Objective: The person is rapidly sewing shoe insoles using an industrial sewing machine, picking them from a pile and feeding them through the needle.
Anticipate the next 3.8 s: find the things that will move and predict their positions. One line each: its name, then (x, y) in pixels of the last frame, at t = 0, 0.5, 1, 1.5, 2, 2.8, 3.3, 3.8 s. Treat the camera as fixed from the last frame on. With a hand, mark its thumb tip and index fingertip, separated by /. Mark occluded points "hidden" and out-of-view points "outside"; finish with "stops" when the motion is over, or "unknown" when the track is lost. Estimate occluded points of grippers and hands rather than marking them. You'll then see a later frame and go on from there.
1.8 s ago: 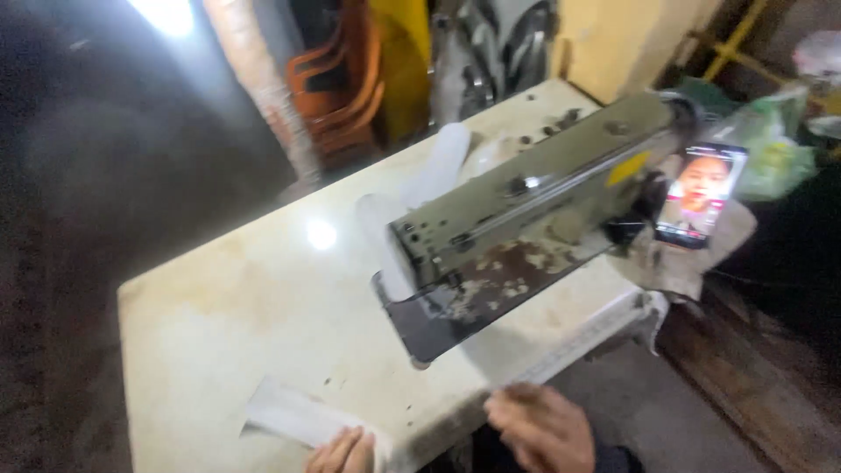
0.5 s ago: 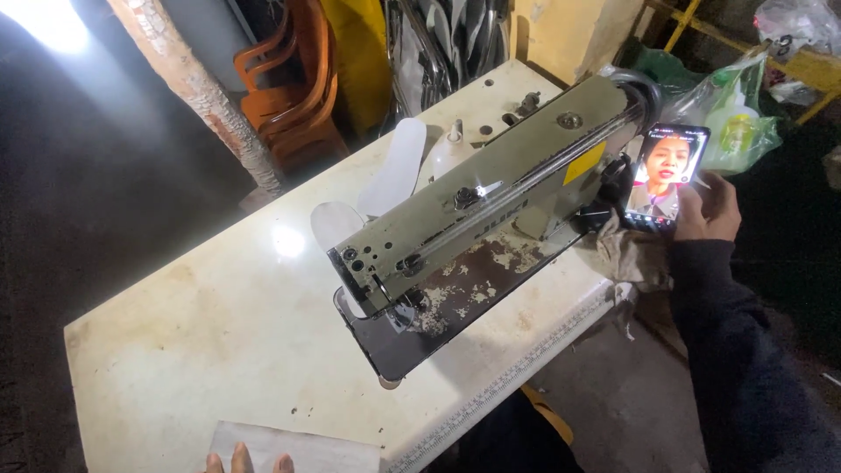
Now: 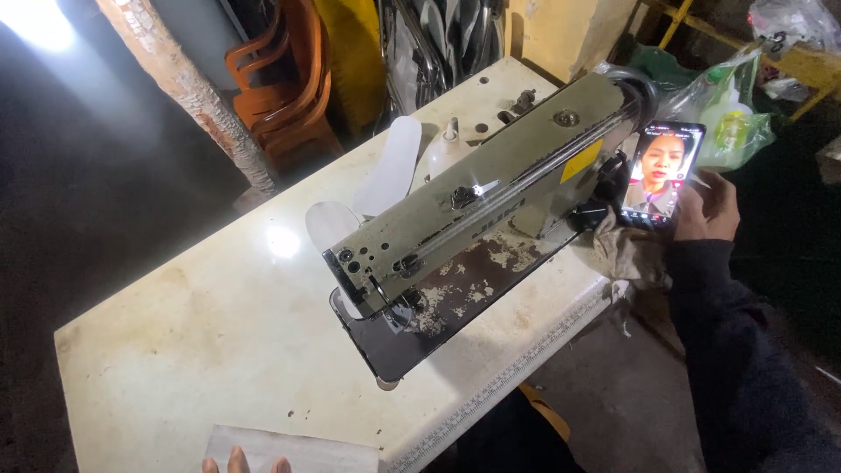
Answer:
white fabric strip: hidden (306, 456) (371, 449) (381, 442) (395, 424) (460, 417) (457, 410) (451, 409)
right hand: (684, 189)/(701, 173) (675, 212)/(710, 184) (442, 471)/(397, 430) (397, 449)/(364, 440) (402, 428)/(381, 420) (471, 402)/(441, 370) (529, 288)/(521, 289) (598, 35)/(626, 59)

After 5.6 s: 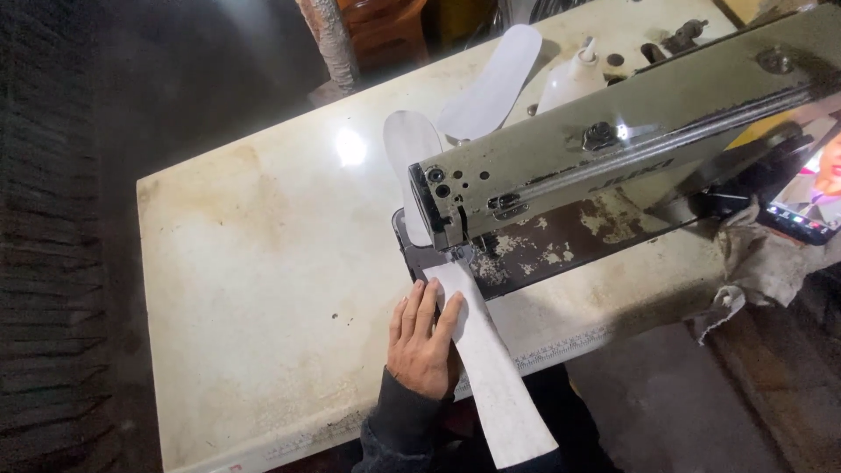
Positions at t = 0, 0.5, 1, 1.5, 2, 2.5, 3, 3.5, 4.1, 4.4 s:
white fabric strip: (489, 364) (491, 368) (483, 370) (497, 372) (507, 331) (497, 294) (468, 279) (449, 291) (463, 267) (463, 267)
white insole: (411, 173) (411, 173) (411, 173) (411, 173) (411, 173) (368, 154) (301, 303) (393, 370) (430, 367) (436, 380)
left hand: (439, 328)/(457, 297) (441, 329)/(455, 300) (439, 330)/(457, 298) (449, 329)/(456, 297) (391, 259)/(398, 232) (367, 190)/(358, 161) (324, 329)/(291, 301) (427, 393)/(392, 360) (410, 362)/(401, 327) (405, 369)/(404, 331)

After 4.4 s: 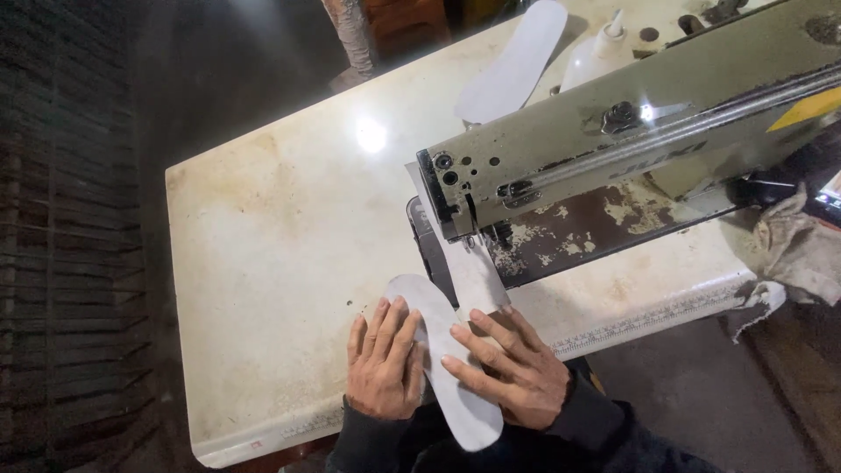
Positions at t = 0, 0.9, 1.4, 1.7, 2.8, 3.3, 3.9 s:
white fabric strip: (467, 254) (467, 254) (467, 254) (467, 254) (414, 137) (255, 190) (179, 216)
white insole: (444, 361) (488, 372) (497, 350) (499, 345) (480, 314) (469, 286) (456, 254)
left hand: (417, 351)/(417, 313) (457, 356)/(474, 334) (456, 338)/(478, 316) (451, 331)/(476, 306) (425, 213)/(407, 166) (261, 229)/(252, 210) (198, 254)/(190, 239)
right hand: (474, 375)/(446, 357) (501, 370)/(487, 347) (508, 350)/(495, 326) (506, 341)/(495, 315) (489, 336)/(476, 296) (501, 330)/(485, 300) (495, 341)/(488, 300)

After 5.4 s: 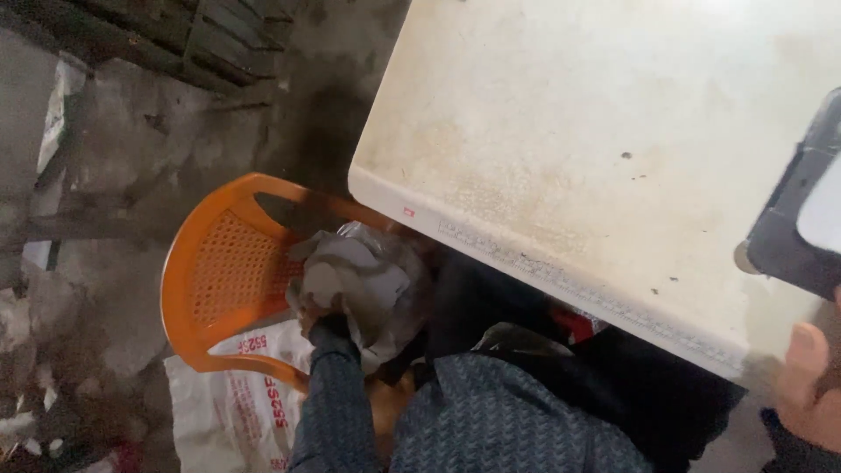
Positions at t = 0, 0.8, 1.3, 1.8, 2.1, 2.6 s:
white insole: (823, 210) outside outside outside outside outside
white insole: hidden (484, 262) (719, 350) (721, 310) (726, 305) (735, 291)
left hand: (334, 291)/(304, 284) (424, 226)/(434, 211) (697, 274)/(710, 268) (712, 238)/(719, 223) (745, 104)/(771, 84) outside
right hand: (802, 336)/outside (725, 315)/(804, 282) (735, 329)/(784, 296) (725, 313)/(780, 287) (734, 311)/(778, 279) (699, 322)/(781, 274)

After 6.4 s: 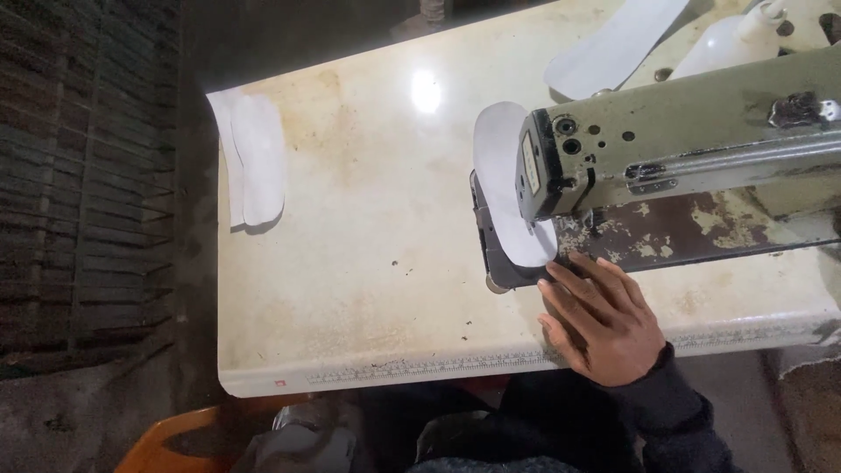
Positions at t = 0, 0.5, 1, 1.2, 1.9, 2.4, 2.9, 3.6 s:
white insole: (509, 187) (518, 142) (518, 142) (518, 142) (518, 142) (518, 142) (492, 107) (324, 115)
tan stained insole: hidden hidden (449, 321) (496, 308) (538, 302) (526, 310) (532, 299) (526, 276)
right hand: (546, 319)/(543, 283) (544, 319)/(542, 283) (521, 335)/(523, 299) (528, 340)/(519, 313) (568, 324)/(545, 299) (553, 340)/(536, 308) (555, 343)/(541, 305) (553, 339)/(537, 299)

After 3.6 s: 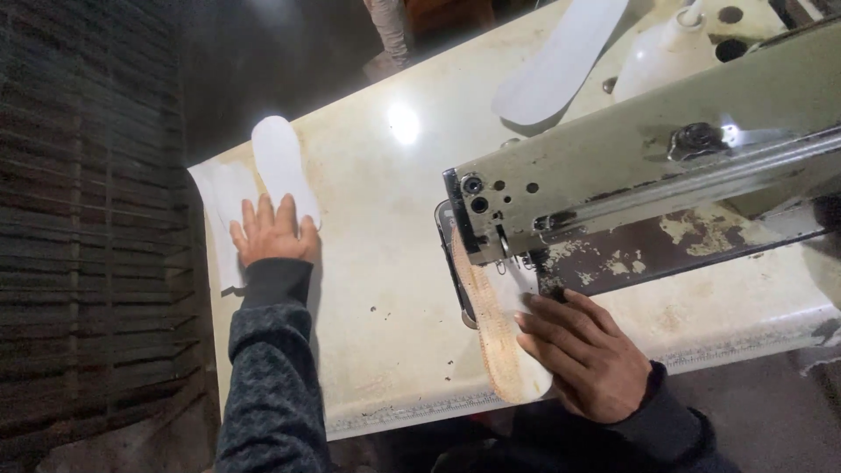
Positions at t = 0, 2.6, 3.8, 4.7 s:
tan stained insole: (501, 313) (448, 260) (461, 203) (461, 203)
white insole: hidden (299, 416) (534, 382) (520, 344)
left hand: (306, 220)/(290, 197) (309, 417)/(296, 399) (506, 389)/(506, 355) (500, 361)/(502, 336)
right hand: (540, 372)/(518, 333) (512, 343)/(515, 303) (534, 363)/(523, 327) (527, 344)/(511, 319)

